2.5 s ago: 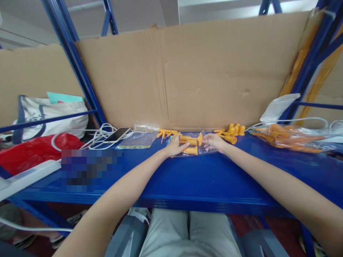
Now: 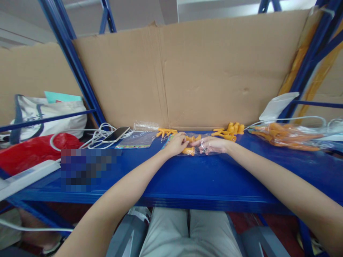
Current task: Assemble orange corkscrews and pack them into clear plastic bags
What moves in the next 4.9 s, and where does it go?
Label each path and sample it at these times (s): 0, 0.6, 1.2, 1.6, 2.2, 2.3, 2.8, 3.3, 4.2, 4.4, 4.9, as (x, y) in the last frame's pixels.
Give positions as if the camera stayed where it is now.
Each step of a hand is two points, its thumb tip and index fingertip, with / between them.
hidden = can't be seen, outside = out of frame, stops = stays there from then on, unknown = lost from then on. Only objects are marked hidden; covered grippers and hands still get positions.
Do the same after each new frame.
orange corkscrew: (227, 136) (227, 136) (227, 136) (229, 130) (230, 120) (228, 122) (222, 131) (213, 141) (201, 140) (200, 140) (198, 144)
left hand: (188, 142)/(185, 145) (187, 141)/(189, 143) (188, 140)/(188, 142) (187, 140)/(188, 143) (187, 140)/(189, 142) (187, 140)/(189, 142) (187, 140)/(189, 142) (187, 141)/(188, 143) (182, 133)/(181, 130) (180, 132)/(181, 130) (179, 131)/(182, 133)
right hand: (199, 149)/(191, 146) (198, 145)/(191, 141) (222, 135)/(221, 137) unknown

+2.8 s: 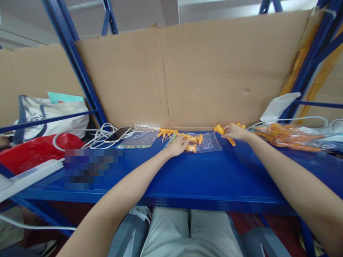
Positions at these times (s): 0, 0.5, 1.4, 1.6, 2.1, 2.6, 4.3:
orange corkscrew: (223, 131) (214, 141) (202, 141) (201, 141) (199, 144) (193, 144) hidden
left hand: (188, 141)/(190, 143) (188, 141)/(189, 143) (183, 133)/(182, 131) (181, 133)/(182, 130) (180, 132)/(183, 133) (177, 131)/(181, 133) (183, 134)/(184, 137)
right hand: (220, 136)/(223, 135) (216, 146)/(215, 144) (204, 144)/(202, 144) (201, 145)/(198, 144) (208, 140)/(208, 142) (205, 145)/(207, 149) (227, 138)/(218, 136)

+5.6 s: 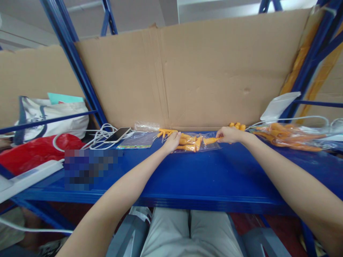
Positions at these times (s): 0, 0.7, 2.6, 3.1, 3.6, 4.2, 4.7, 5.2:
clear plastic bag: (194, 143) (194, 143) (194, 143) (192, 144) (194, 144) (195, 143) (192, 151) (192, 152)
orange corkscrew: (213, 141) (209, 140) (199, 140) hidden hidden hidden hidden hidden
left hand: (180, 132)/(183, 137) (180, 132)/(183, 137) (186, 136)/(187, 137) unknown
right hand: (218, 142)/(217, 142) (216, 141)/(215, 142) (200, 138)/(205, 139) (195, 141)/(200, 142) (199, 144)/(203, 145) (204, 144)/(208, 145) (211, 127)/(214, 131) (205, 136)/(207, 137)

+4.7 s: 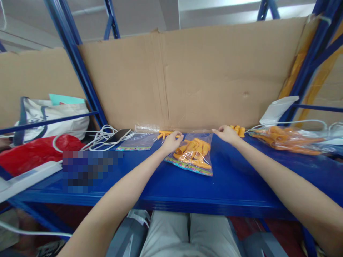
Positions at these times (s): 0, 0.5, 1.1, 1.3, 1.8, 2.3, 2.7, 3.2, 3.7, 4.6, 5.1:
clear plastic bag: (192, 153) (192, 154) (196, 154) (197, 154) (197, 156) (197, 155) (197, 156) (198, 157) (198, 158) (190, 155) (190, 153)
left hand: (183, 136)/(184, 136) (184, 137)/(183, 137) (183, 140)/(182, 140) (182, 141)/(181, 140) (181, 141)/(182, 140) (180, 144)/(184, 147) (187, 143)/(187, 145) (186, 142)/(196, 141) (193, 142)/(199, 140) (197, 141)/(201, 145) (196, 141)/(198, 145)
right hand: (211, 130)/(214, 133) (205, 139)/(207, 139) (208, 139)/(209, 137) (207, 139)/(208, 138) (208, 140)/(209, 138) (209, 138)/(210, 144) (203, 140)/(203, 137) (207, 141)/(197, 143) (207, 141)/(199, 144) (205, 140)/(200, 144) (208, 133)/(205, 135)

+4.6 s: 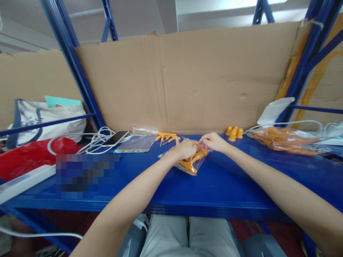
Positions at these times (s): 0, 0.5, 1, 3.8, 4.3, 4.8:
clear plastic bag: (189, 157) (188, 155) (192, 156) (288, 128) (285, 128) (285, 130)
left hand: (195, 143)/(199, 146) (195, 143)/(196, 147) (199, 148)/(204, 150) (195, 141)/(197, 137) (196, 145)/(199, 143) (191, 146)/(192, 145)
right hand: (203, 141)/(198, 146) (207, 135)/(203, 136) (198, 140)/(201, 149) (302, 117)/(299, 101) (280, 118)/(282, 118) (236, 123)/(233, 118)

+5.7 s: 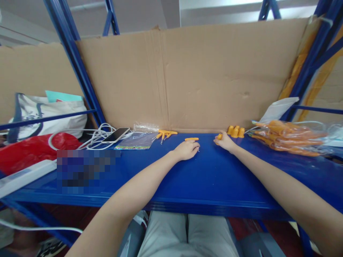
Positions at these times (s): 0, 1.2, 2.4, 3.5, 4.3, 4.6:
orange corkscrew handle with metal spiral: (192, 140) (186, 145) (188, 144) (188, 140) stops
orange corkscrew sleeve: (220, 136) (210, 140) (207, 140) (203, 140) stops
left hand: (197, 147)/(199, 148) (184, 145)/(184, 140) (186, 145)/(185, 144) (188, 141)/(187, 138) stops
right hand: (214, 139)/(215, 131) (205, 143)/(207, 144) (209, 142)/(206, 136) (201, 138)/(205, 142) (203, 133)/(206, 145) (203, 133)/(202, 142)

